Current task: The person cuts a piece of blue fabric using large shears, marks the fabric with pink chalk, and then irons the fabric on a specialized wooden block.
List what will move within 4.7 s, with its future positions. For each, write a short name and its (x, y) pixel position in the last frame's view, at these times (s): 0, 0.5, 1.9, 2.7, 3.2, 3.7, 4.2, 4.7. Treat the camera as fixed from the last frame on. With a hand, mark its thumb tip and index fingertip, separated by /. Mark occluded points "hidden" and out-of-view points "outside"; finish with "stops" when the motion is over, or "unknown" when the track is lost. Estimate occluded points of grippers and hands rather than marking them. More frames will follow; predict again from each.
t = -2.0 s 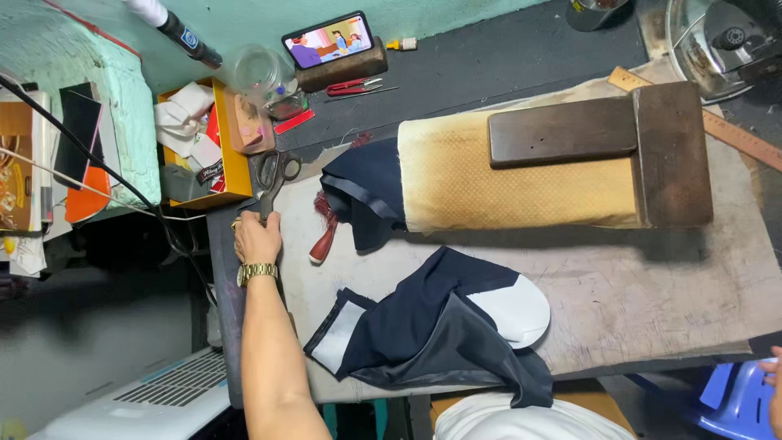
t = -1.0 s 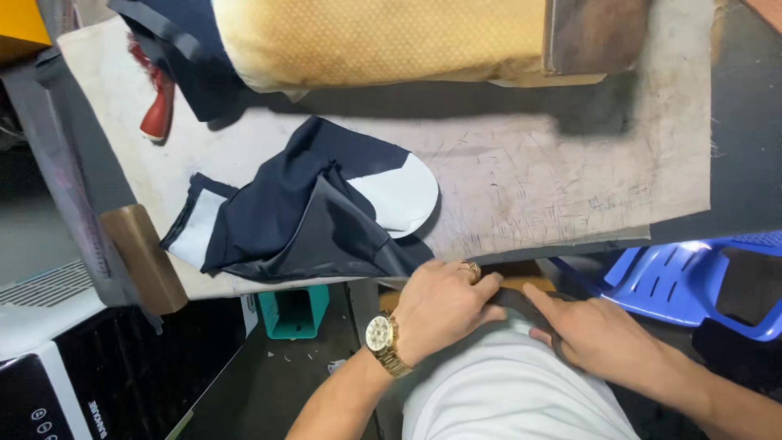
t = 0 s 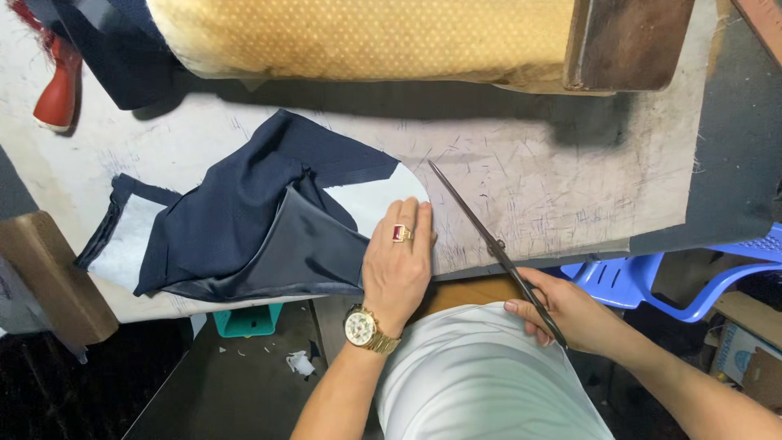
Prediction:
large dark metal tailor's shears: (496, 249) (500, 248) (495, 248) (496, 247) (491, 234) (492, 233) (485, 226) (486, 226)
right hand: (509, 308)/(507, 280) (515, 309)/(511, 278) (511, 311)/(506, 279) (515, 308)/(509, 289) (510, 303)/(508, 274) (510, 294)/(509, 270) (504, 300)/(501, 257) (507, 298)/(508, 264)

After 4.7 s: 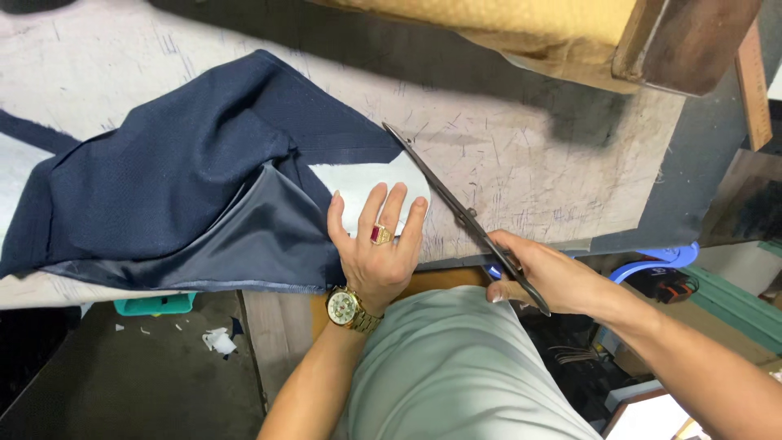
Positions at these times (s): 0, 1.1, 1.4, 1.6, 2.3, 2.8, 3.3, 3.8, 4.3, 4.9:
large dark metal tailor's shears: (466, 216) (504, 203) (491, 200) (487, 202) (484, 203) (488, 202) (478, 189) (474, 186) (475, 188) (460, 178)
left hand: (414, 212)/(426, 199) (420, 195)/(416, 201) (420, 198)/(415, 201) (420, 197)/(415, 202) (421, 198)/(414, 203) (420, 199)/(413, 205) stops
right hand: (482, 295)/(482, 257) (540, 273)/(521, 234) (525, 270)/(513, 231) (519, 273)/(508, 233) (516, 272)/(508, 244) (527, 273)/(514, 245) (516, 263)/(505, 229) (512, 258)/(497, 226) (515, 261)/(500, 233) (496, 251)/(485, 223)

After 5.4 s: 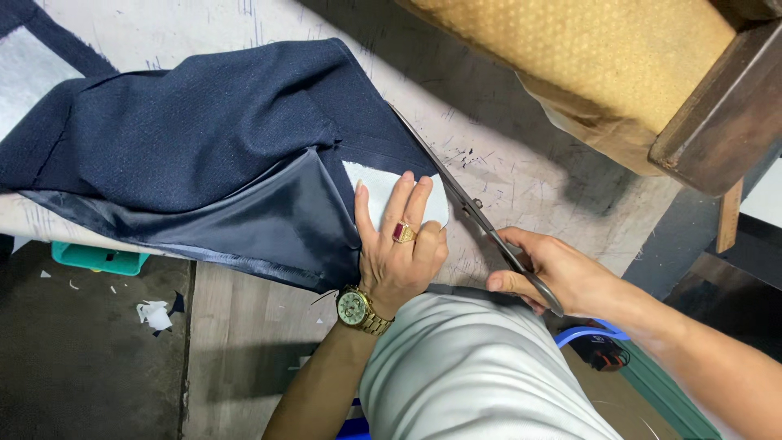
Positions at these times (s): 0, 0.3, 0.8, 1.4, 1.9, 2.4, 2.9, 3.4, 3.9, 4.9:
large dark metal tailor's shears: (473, 208) (472, 209) (529, 247) (526, 269) (557, 213) (555, 204) stops
navy fabric sleeve with white interfacing and satin lining: (235, 159) (235, 159) (235, 159) (229, 147) (212, 153) (282, 297) (217, 166) (283, 203) (266, 193) (258, 192)
left hand: (441, 226)/(434, 228) (443, 225)/(434, 226) (465, 222)/(432, 181) (442, 233)/(450, 218) (407, 252)/(413, 243) outside outside (309, 151)/(234, 74) (164, 46)/outside (280, 144)/(261, 146)
right hand: (488, 286)/(483, 258) (490, 287)/(482, 262) (536, 311)/(525, 279) (529, 331)/(522, 314) (539, 287)/(551, 250) (420, 363)/(486, 288) (324, 188)/(323, 180) (374, 237)/(380, 219) (326, 178)/(317, 154) (354, 260)/(349, 243)

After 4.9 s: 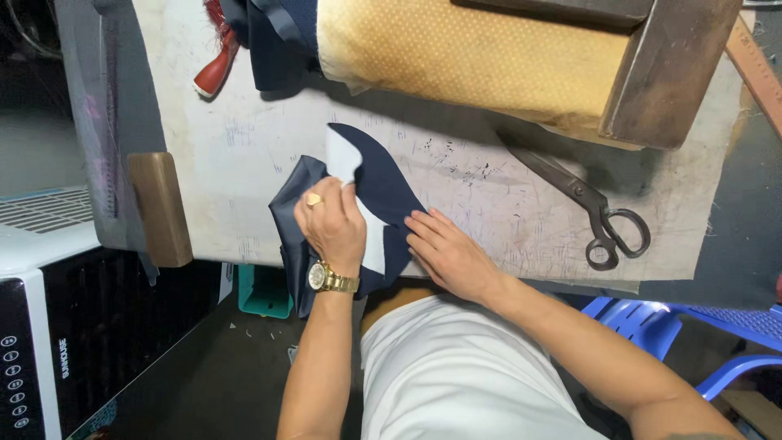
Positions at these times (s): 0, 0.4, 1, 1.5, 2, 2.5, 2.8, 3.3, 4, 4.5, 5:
large dark metal tailor's shears: (580, 192) (580, 192) (580, 192) (580, 192) (580, 192) (575, 206) (522, 272) (476, 281) (459, 272) stops
navy fabric sleeve with white interfacing and satin lining: (352, 220) (340, 210) (355, 227) (353, 225) (354, 228) (354, 223) stops
left hand: (357, 182)/(347, 185) (312, 161)/(291, 148) (373, 189)/(367, 170) (385, 179)/(387, 157) (435, 252)/(422, 230) (441, 244)/(427, 232) (440, 231)/(425, 240) (438, 239)/(427, 237) stops
right hand: (410, 249)/(406, 238) (402, 241)/(397, 227) (398, 205)/(390, 189) (426, 248)/(425, 235) (611, 244)/(606, 237) (593, 270)/(594, 255) (516, 323)/(515, 306) (475, 335)/(480, 309) (448, 325)/(460, 293) stops

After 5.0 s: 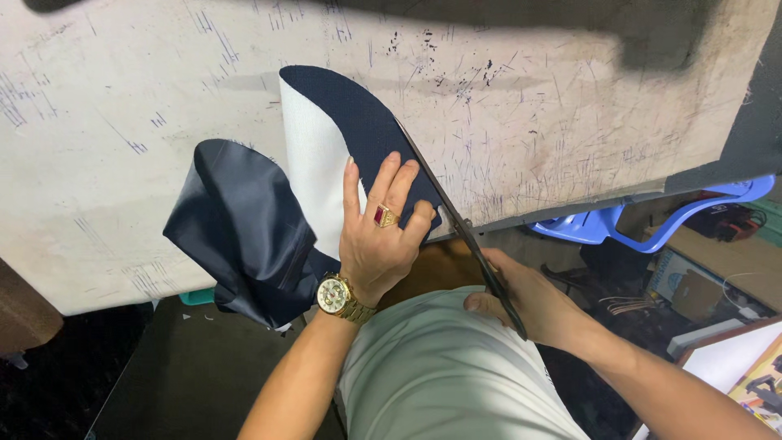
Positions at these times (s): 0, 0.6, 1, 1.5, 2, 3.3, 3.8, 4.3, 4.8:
large dark metal tailor's shears: (462, 227) (471, 229) (457, 212) (468, 210) (451, 211) (457, 198) (456, 198) (459, 196) (461, 190)
left hand: (434, 204)/(424, 207) (434, 211)/(422, 212) (432, 209)/(420, 211) (429, 219)/(416, 218) (433, 214)/(418, 214) stops
right hand: (464, 302)/(466, 258) (481, 316)/(474, 276) (465, 289)/(460, 242) (490, 292)/(477, 247) (458, 294)/(451, 246) (475, 281)/(467, 236) (469, 274)/(462, 232) (475, 269)/(470, 240) (479, 281)/(475, 238)

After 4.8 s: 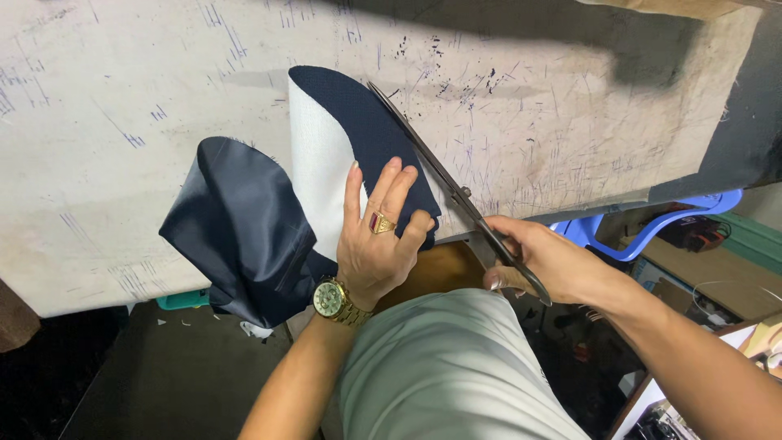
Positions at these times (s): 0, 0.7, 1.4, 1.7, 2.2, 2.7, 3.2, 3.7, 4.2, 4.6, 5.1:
large dark metal tailor's shears: (461, 196) (479, 185) (488, 206) (494, 221) (464, 219) (453, 214) (454, 215) (461, 196) (458, 191) (459, 193) (503, 194)
navy fabric sleeve with white interfacing and satin lining: (298, 197) (298, 197) (300, 202) (295, 213) (298, 208) (295, 202) stops
left hand: (435, 214)/(424, 216) (431, 214)/(418, 215) (440, 212)/(424, 203) (444, 207)/(420, 181) (418, 196)/(412, 194) (419, 192)/(412, 189) (419, 191)/(413, 189) (419, 190)/(412, 190) (423, 190)/(413, 191) stops
right hand: (475, 286)/(470, 244) (497, 272)/(482, 240) (508, 280)/(494, 254) (517, 288)/(501, 256) (483, 291)/(470, 253) (463, 294)/(458, 253) (466, 294)/(461, 264) (483, 283)/(475, 241) (476, 275)/(469, 234) (476, 277)/(471, 246) (524, 274)/(505, 237)

